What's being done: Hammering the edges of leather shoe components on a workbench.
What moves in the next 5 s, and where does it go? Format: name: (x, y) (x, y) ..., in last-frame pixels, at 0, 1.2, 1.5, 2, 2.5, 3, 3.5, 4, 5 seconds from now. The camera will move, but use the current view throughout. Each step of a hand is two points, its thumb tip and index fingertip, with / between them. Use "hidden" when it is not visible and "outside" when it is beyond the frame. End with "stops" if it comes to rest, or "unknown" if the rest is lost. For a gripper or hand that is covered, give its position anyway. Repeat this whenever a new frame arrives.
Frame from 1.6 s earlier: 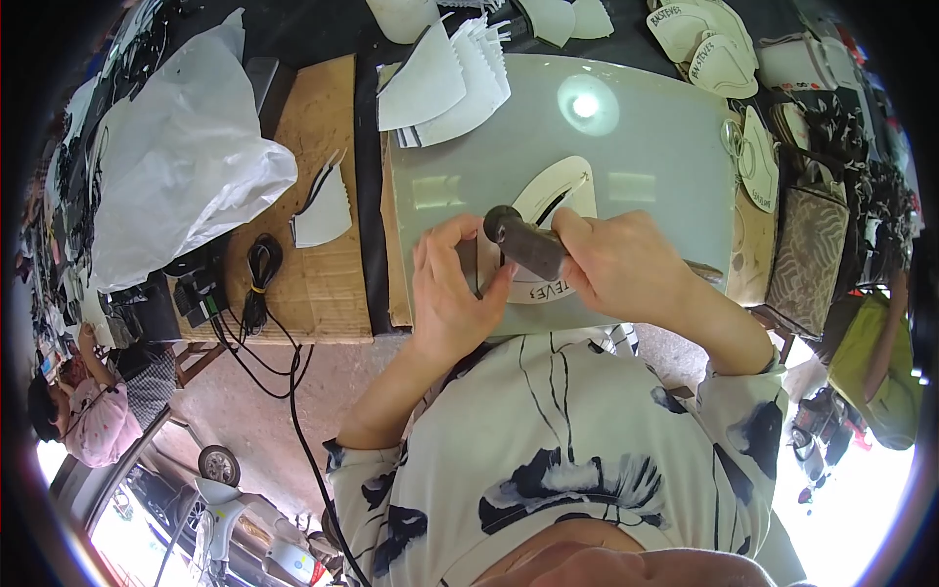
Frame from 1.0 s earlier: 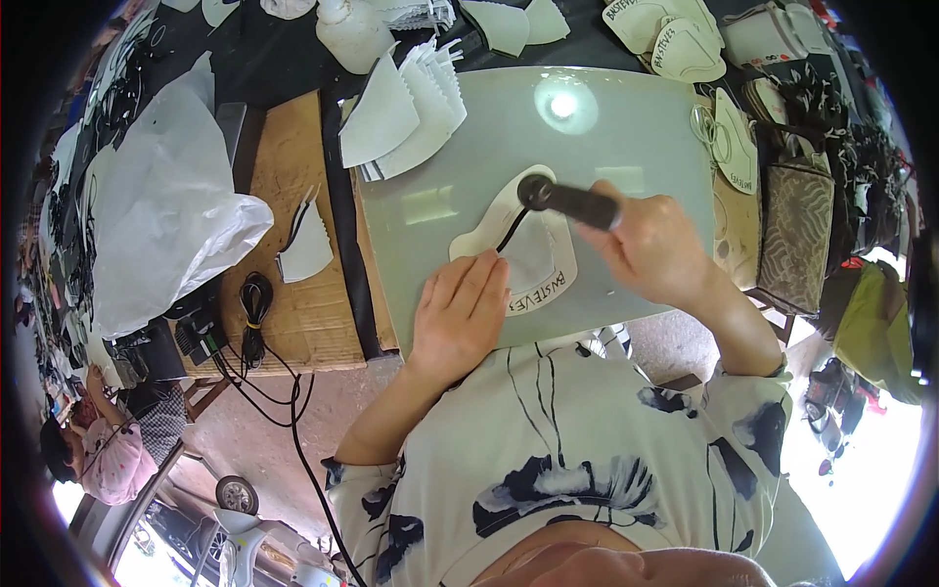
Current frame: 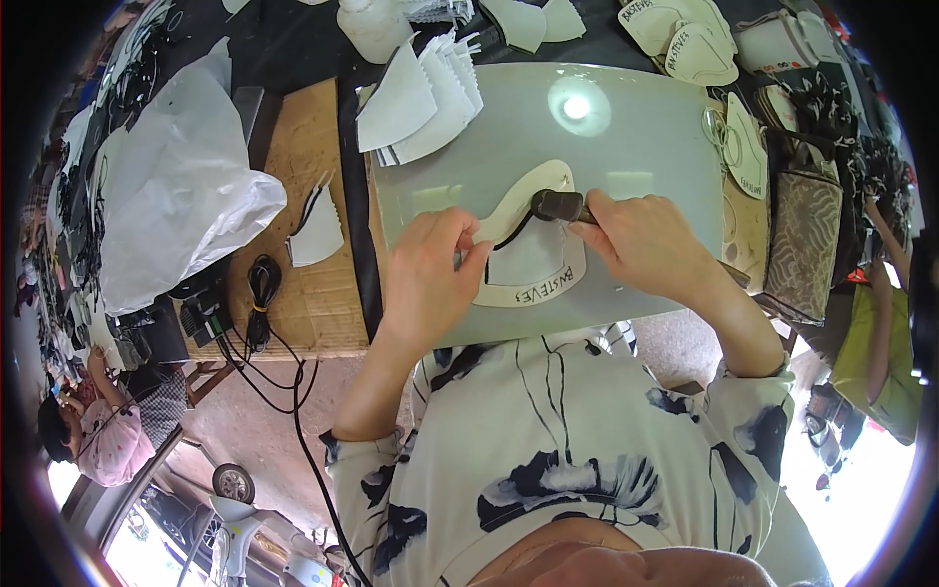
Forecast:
hammer with wooden handle: (584, 214) (560, 249) (590, 210) (575, 211) (602, 203) (601, 214) (612, 211) (615, 212) (616, 227)
white leather piece with black edge: (530, 252) (530, 252) (530, 252) (540, 244) (546, 240) (528, 247) (323, 244) (325, 242) (327, 238)
white leather piece with black edge: (396, 103) (396, 103) (396, 103) (396, 103) (396, 103) (396, 103) (396, 103) (406, 94) (517, 237)
left hand: (477, 244)/(469, 227) (474, 237)/(470, 228) (476, 241)/(473, 233) (500, 251)/(518, 231) (519, 242)/(535, 227) (538, 241)/(558, 228) (324, 200)/(321, 175) (412, 103)/(380, 92) (522, 238)/(494, 194)
right hand: (579, 227)/(608, 223) (548, 259)/(575, 248) (573, 227)/(595, 220) (567, 222)/(589, 217) (574, 221)/(594, 202) (569, 228)/(597, 203) (574, 220)/(604, 202) (580, 209)/(606, 211) (591, 211)/(603, 218)

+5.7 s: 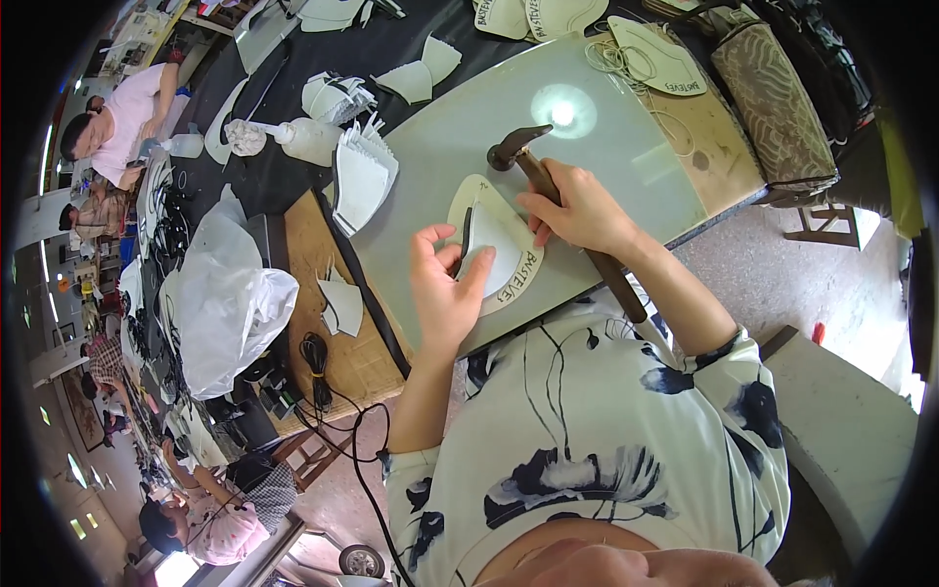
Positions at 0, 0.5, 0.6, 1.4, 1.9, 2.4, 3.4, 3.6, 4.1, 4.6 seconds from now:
hammer with wooden handle: (555, 203) (549, 206) (539, 208) (526, 221) (535, 218) (554, 163) (535, 193) (539, 193) (545, 190) (537, 186)
cream cardboard template with lettering: (494, 247) (494, 247) (494, 247) (494, 247) (494, 247) (501, 240) (519, 242) stops
white leather piece with black edge: (491, 247) (494, 247) (493, 247) (489, 257) (485, 250) (497, 244) (514, 246) stops
left hand: (488, 248)/(453, 230) (489, 250)/(453, 231) (491, 250)/(454, 229) (474, 266)/(442, 241) (523, 313)/(513, 274) (508, 285)/(493, 245) (483, 231)/(480, 225) (490, 236)/(483, 225) (490, 238)/(487, 217) (506, 247)/(492, 220)
right hand: (522, 198)/(540, 201) (518, 201)/(530, 207) (508, 210)/(519, 214) (510, 226)/(518, 222) (507, 222)/(516, 220) (546, 178)/(562, 175) (541, 207)/(563, 189) (544, 207)/(565, 189) (551, 206)/(565, 187) (545, 201)/(558, 178)

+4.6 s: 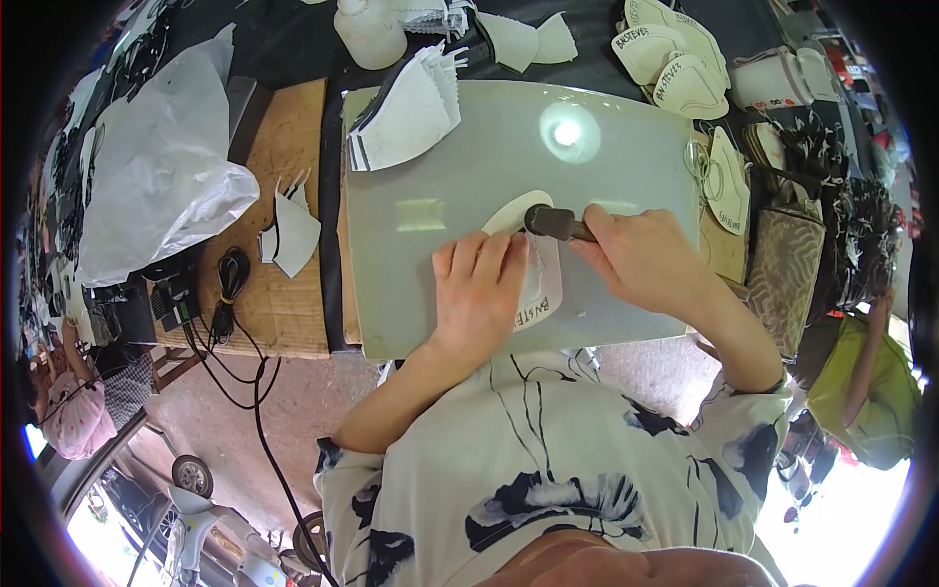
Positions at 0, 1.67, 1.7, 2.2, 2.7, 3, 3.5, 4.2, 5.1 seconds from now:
hammer with wooden handle: (580, 230) (586, 225) (587, 232) (579, 233) (568, 251) (571, 249) (576, 236) (573, 247) (595, 217)
left hand: (513, 268)/(518, 236) (502, 279)/(509, 246) (502, 279)/(509, 247) (494, 277)/(507, 253) (498, 283)/(506, 254) (495, 274)/(507, 252) (490, 291)/(499, 259) (487, 286)/(496, 265) (492, 294)/(497, 266)
right hand: (579, 250)/(603, 236) (569, 253)/(600, 242) (570, 252)/(600, 242) (568, 253)/(601, 248) (559, 270)/(593, 260) (565, 258)/(601, 255) (565, 254)/(600, 252) (560, 264)/(595, 258) (578, 245)/(610, 239)

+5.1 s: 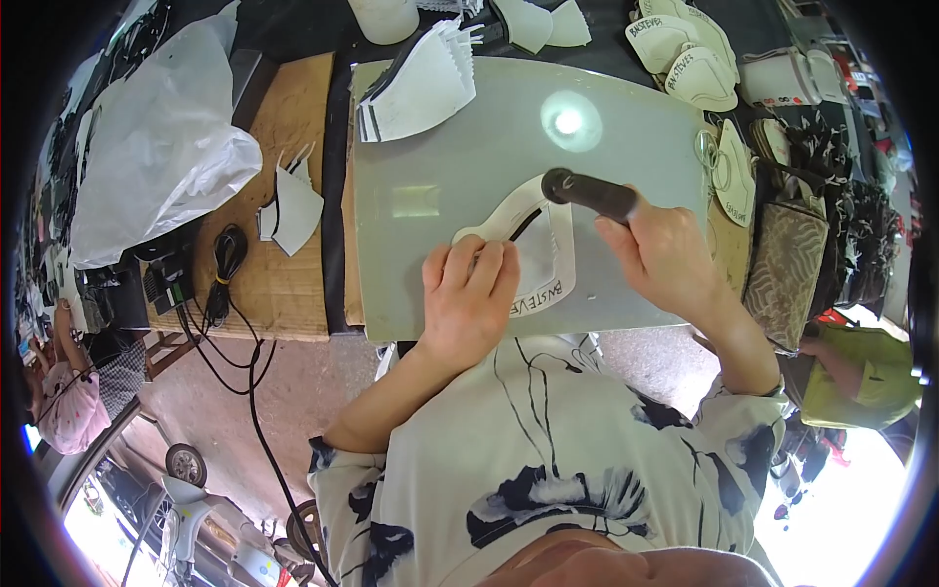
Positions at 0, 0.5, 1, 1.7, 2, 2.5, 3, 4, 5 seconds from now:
hammer with wooden handle: (609, 200) (588, 224) (566, 250) (559, 253) (563, 251) (564, 260) (567, 257) (555, 272) (565, 226)
white leather piece with black edge: (534, 255) (531, 260) (527, 272) (520, 274) (520, 278) (519, 285) (522, 283) (516, 277) (506, 277)
left hand: (501, 274)/(507, 246) (493, 276)/(500, 251) (495, 280)/(503, 252) (488, 287)/(492, 262) (491, 287)/(493, 263) (491, 289)/(489, 268) (488, 294)/(490, 267) (484, 291)/(482, 270) (481, 289)/(451, 257)
right hand: (592, 226)/(623, 223) (575, 243)/(609, 243) (559, 265)/(592, 256) (552, 262)/(587, 251) (556, 267)/(593, 256) (554, 271)/(588, 259) (562, 269)/(593, 255) (541, 288)/(577, 273) (540, 262)/(576, 253)

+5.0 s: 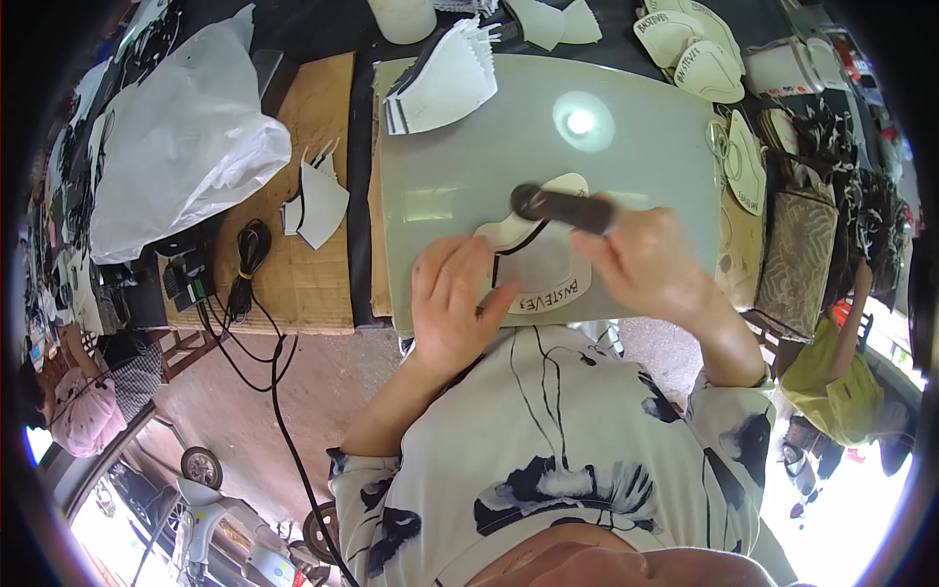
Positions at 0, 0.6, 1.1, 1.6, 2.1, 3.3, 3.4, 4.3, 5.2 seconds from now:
hammer with wooden handle: (587, 214) (635, 209) (621, 229) (608, 233) (607, 233) (625, 195) (629, 190) (683, 200) (713, 208)
cream cardboard template with lettering: (536, 249) (523, 233) (520, 215) stops
white leather piece with black edge: (536, 260) (536, 244) (540, 240) (514, 254) (475, 217) (282, 195) stops
white leather piece with black edge: (445, 84) (445, 84) (445, 84) (445, 84) (445, 84) (573, 177) (572, 182) (646, 195) (689, 183)
pair of white leather pieces: (558, 23) (558, 23) (558, 23) (558, 23) (558, 23) (558, 23) (558, 23) (559, 26) (633, 114)
left hand: (506, 280)/(478, 246) (501, 262)/(497, 241) (522, 253)/(557, 227) (527, 270)/(535, 229) (477, 212)/(467, 191) (542, 224)/(558, 199) (535, 248)/(546, 208) (540, 26)/outside (616, 118)/(622, 83)
right hand: (565, 249)/(598, 241) (608, 210)/(621, 213) (602, 218)/(606, 231) (586, 214)/(583, 221) (585, 214)/(578, 220) (604, 142)/(599, 152) (589, 162)/(604, 159) (659, 176)/(667, 176) (711, 164)/(717, 168)

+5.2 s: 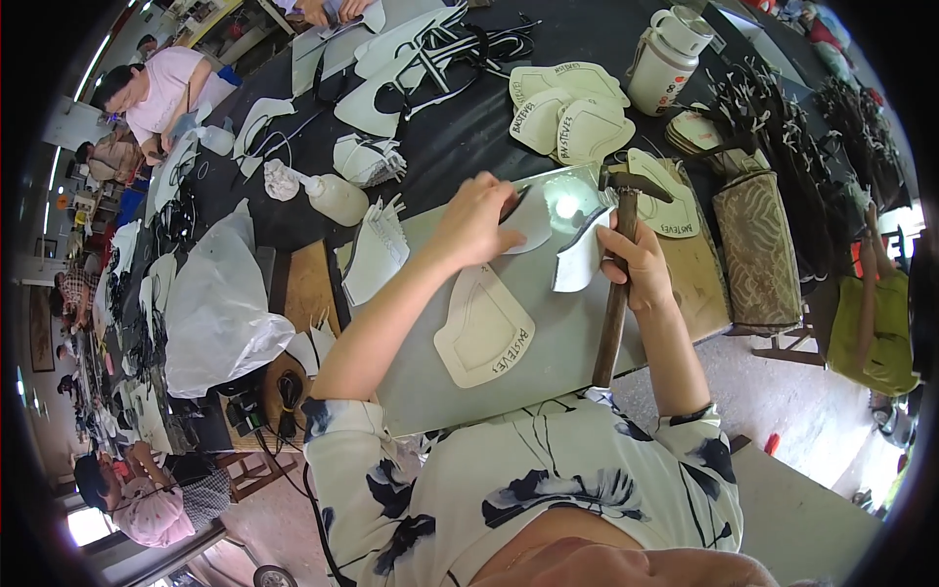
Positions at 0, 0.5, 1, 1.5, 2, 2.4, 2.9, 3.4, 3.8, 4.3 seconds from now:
hammer with wooden handle: (621, 264) (558, 307) (541, 325) (543, 325) (536, 323) (530, 322) (526, 327) (532, 315) (525, 309) (529, 307)
cream cardboard template with lettering: (484, 329) (484, 329) (484, 329) (484, 329) (484, 329) (484, 329) (484, 329) (485, 329) (490, 338) (497, 344)
white leather piece with black edge: (581, 257) (487, 335) (473, 338) (473, 342) (474, 340) (472, 341) (469, 346) (470, 334) (477, 337) (481, 348)
left hand: (517, 227)/(511, 194) (484, 339)/(474, 338) (470, 343)/(454, 328) (472, 354)/(446, 328) (470, 349)/(444, 322) (472, 351)/(448, 325) (452, 357)/(427, 331) (508, 407)/(508, 363) (504, 402)/(501, 356) (473, 326)/(467, 317)
right hand: (600, 228)/(612, 225) (524, 287)/(533, 287) (514, 316)/(520, 316) (517, 313)/(523, 319) unknown

